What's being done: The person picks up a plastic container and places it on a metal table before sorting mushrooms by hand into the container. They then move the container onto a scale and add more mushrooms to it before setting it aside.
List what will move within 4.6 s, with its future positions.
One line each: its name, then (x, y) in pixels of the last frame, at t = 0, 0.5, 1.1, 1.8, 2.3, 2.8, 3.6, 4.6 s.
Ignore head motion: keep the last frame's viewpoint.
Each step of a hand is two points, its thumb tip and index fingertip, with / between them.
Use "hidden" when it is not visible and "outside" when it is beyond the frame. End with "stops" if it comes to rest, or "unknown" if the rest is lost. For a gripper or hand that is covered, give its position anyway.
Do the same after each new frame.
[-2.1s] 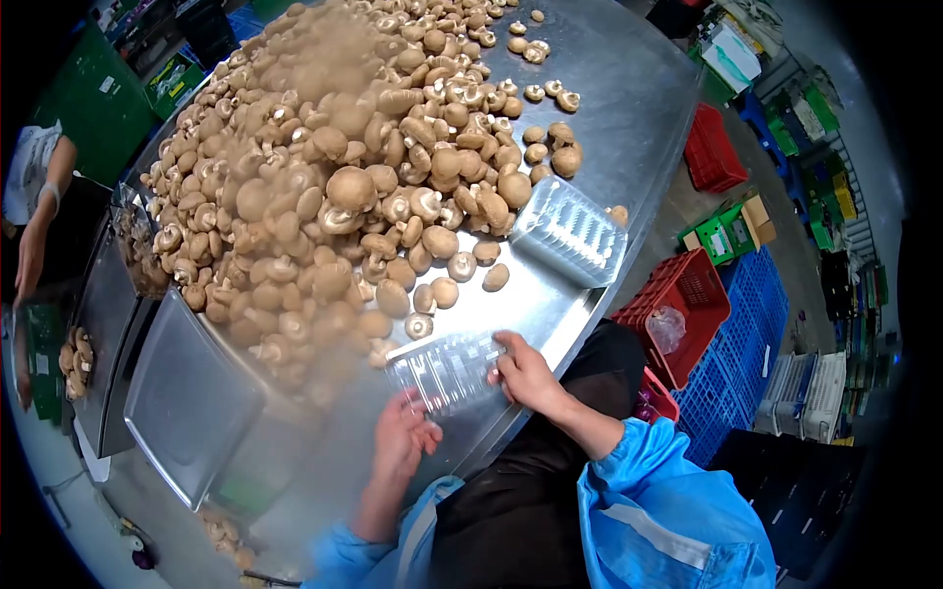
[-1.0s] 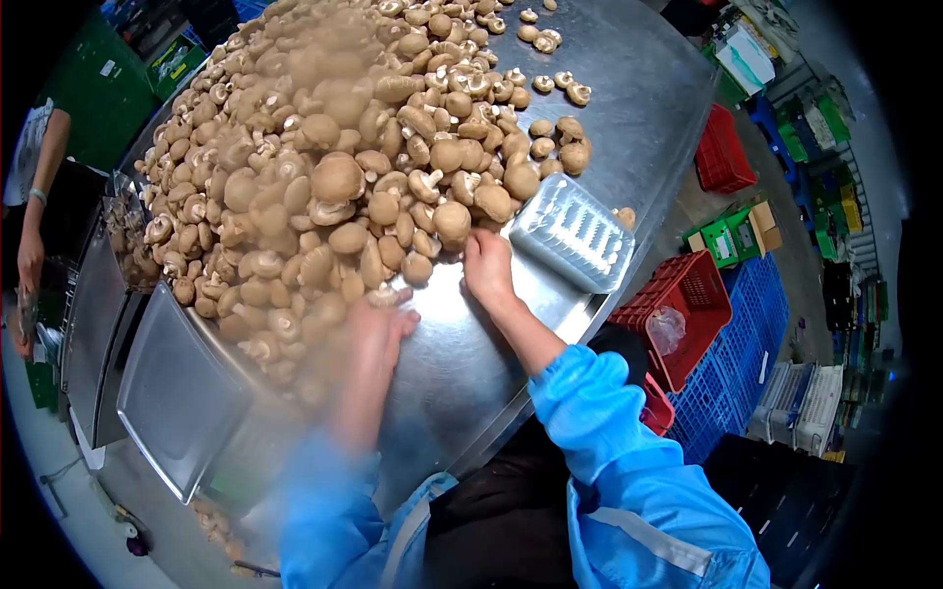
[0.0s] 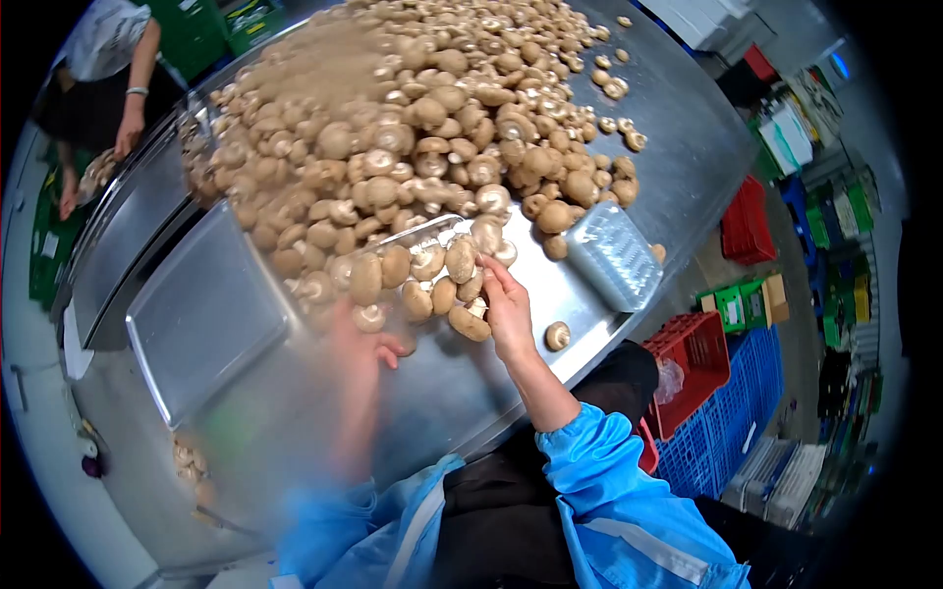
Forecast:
clear plastic tray: (418, 275) (242, 306) (235, 315) (225, 321) stops
brown mushroom: (370, 317) (218, 349) (204, 348) (193, 359) (221, 342) (221, 342) hidden hidden
left hand: (375, 328)/(357, 293) (223, 364)/(214, 340) (213, 382)/(195, 364) (215, 370)/(179, 348) (221, 359)/(178, 346) (180, 392)/(153, 380) (234, 399)/(219, 379) (423, 354)/(421, 343)
right hand: (484, 272)/(472, 259) (298, 277)/(294, 270) (302, 282)/(298, 272) (311, 345)/(297, 317) (482, 318)/(476, 291) (319, 324)/(301, 279) (528, 248)/(537, 208) (614, 289)/(639, 238)

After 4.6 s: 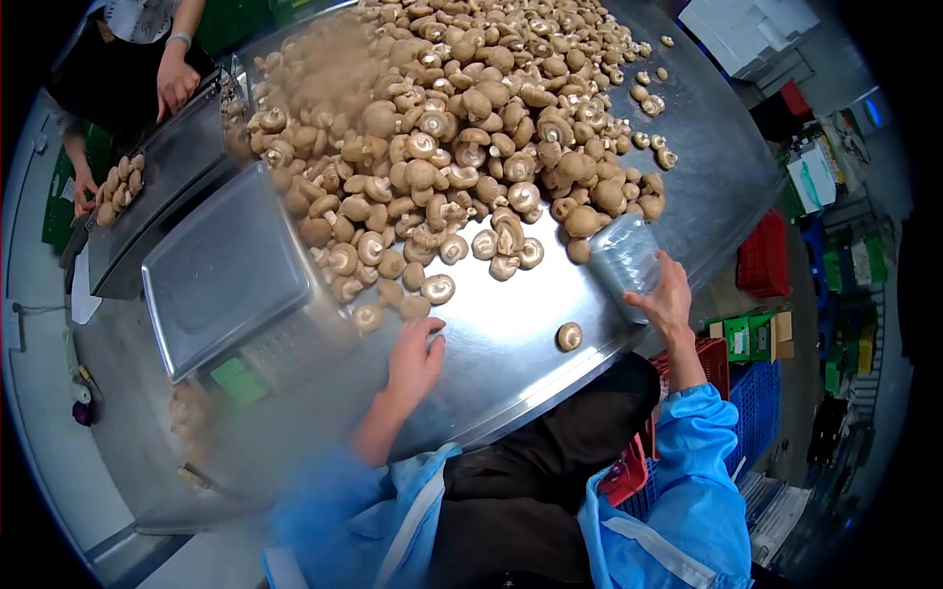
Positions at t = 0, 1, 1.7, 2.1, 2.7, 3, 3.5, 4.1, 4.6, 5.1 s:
clear plastic tray: (625, 259) (487, 362) (440, 323) (442, 247) (430, 267) (343, 270) (251, 281) (239, 287) stops
brown mushroom: hidden hidden hidden hidden hidden hidden hidden (392, 281) (354, 270) (260, 273)
left hand: (440, 337)/(439, 326) (429, 352)/(429, 335) (390, 323)/(392, 308) (399, 254)/(401, 246) (395, 305)/(391, 283) (302, 314)/(297, 294) (218, 322)/(218, 308) (188, 343)/(184, 333) (152, 334)/(153, 317) (209, 284)/(208, 256)
right hand: (631, 299)/(660, 252) (523, 342)/(511, 320) (483, 301)/(479, 292) (493, 223)/(486, 222) (506, 263)/(496, 251) (419, 261)/(414, 243) (309, 281)/(314, 249) (400, 290)/(391, 263) (362, 283)/(361, 248) (275, 286)/(263, 251)

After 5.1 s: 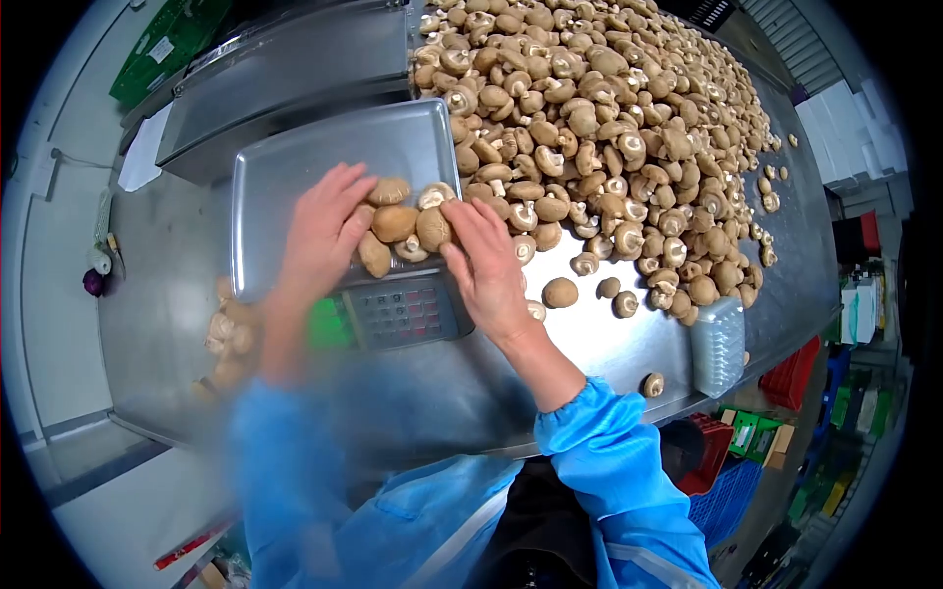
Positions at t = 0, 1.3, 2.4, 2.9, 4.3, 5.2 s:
clear plastic tray: hidden hidden (731, 344) (735, 349) (629, 239) (598, 266)
left hand: (360, 215)/(366, 180) (555, 394)/(565, 377) (574, 387)/(580, 383) (574, 400)/(581, 397) (586, 236)/(587, 229) (536, 290)/(536, 256)
right hand: (446, 249)/(451, 206) (654, 369)/(680, 341) (714, 380)/(748, 353) (710, 383)/(747, 363) (662, 254)/(653, 254) (646, 289)/(633, 273)

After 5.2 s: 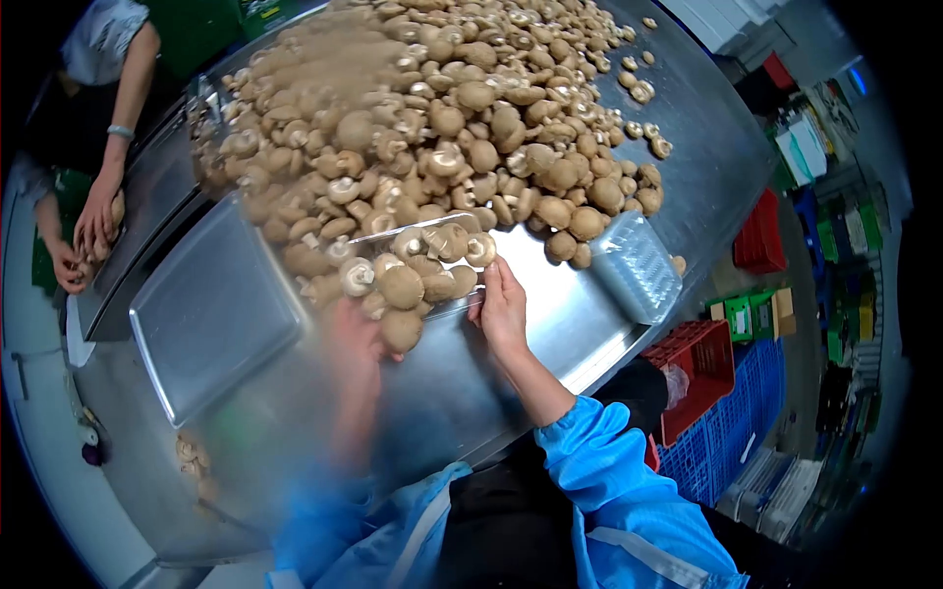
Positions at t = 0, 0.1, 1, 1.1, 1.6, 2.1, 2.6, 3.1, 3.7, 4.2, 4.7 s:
clear plastic tray: (417, 269) (381, 276) (225, 314) stops
large brown mushroom: (401, 330) (365, 340) (231, 366) (231, 370) (283, 400) (289, 397) (243, 299) (235, 296) stops
left hand: (371, 320)/(361, 288) (336, 330)/(327, 299) (204, 370)/(189, 360) (207, 377)/(187, 366) (281, 412)/(252, 377) (259, 405)/(231, 377) (225, 334)/(187, 309) (209, 346)/(177, 320) (349, 310)/(297, 280) (398, 261)/(362, 226) (363, 219)/(324, 205)
right hand: (490, 263)/(474, 252) (456, 266)/(442, 252) (310, 313)/(306, 282) (314, 317)/(310, 286) (301, 411)/(269, 389) (302, 419)/(282, 381) (257, 320)/(244, 284) (283, 311)/(270, 282) (414, 318)/(402, 287) (523, 306)/(515, 295) (526, 309)/(516, 296)

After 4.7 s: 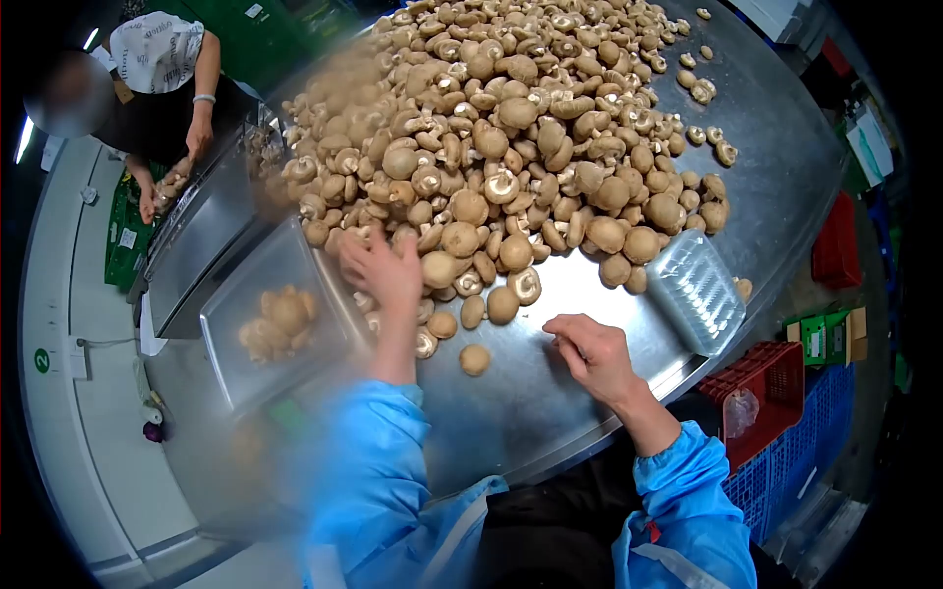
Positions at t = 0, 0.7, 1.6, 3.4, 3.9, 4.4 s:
clear plastic tray: hidden hidden (710, 288) hidden hidden (539, 487)
left hand: (413, 242)/(375, 229) (470, 293)/(441, 274) (384, 335)/(386, 314) unknown
right hand: (564, 339)/(553, 327) (552, 352)/(543, 344) (550, 362)/(542, 349) unknown

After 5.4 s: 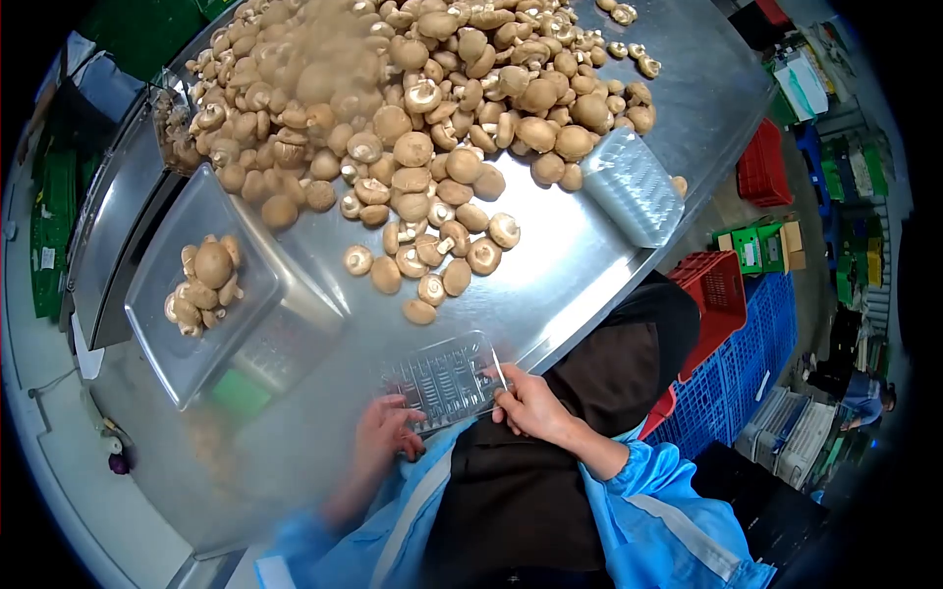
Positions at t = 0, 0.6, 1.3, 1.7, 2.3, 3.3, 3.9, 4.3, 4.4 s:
clear plastic tray: (205, 286) (205, 286) (205, 286) (205, 286) (205, 289) (124, 258) (104, 228) (92, 238) (92, 238)
clear plastic tray: (443, 381) (421, 199) (419, 259) (412, 288) (399, 300) (367, 289) (271, 298) (205, 305) (200, 309)
large brown mushroom: (214, 265) (214, 265) (214, 265) (214, 265) (214, 263) (126, 218) (103, 192) (94, 204) (94, 204)
left hand: (403, 410)/(399, 396) (383, 221)/(382, 209) (369, 302)/(367, 278) (212, 378)/(203, 363) (195, 344)/(190, 332) (140, 319)/(133, 318) (107, 285)/(113, 271) (152, 323)/(157, 304) (157, 327)/(163, 307)
right hand: (501, 392)/(488, 374) (486, 204)/(475, 196) (487, 261)/(472, 237) (476, 281)/(464, 259) (465, 287)/(453, 269) (426, 271)/(414, 259) (323, 258)/(309, 239) (256, 283)/(240, 256) (255, 291)/(240, 258)

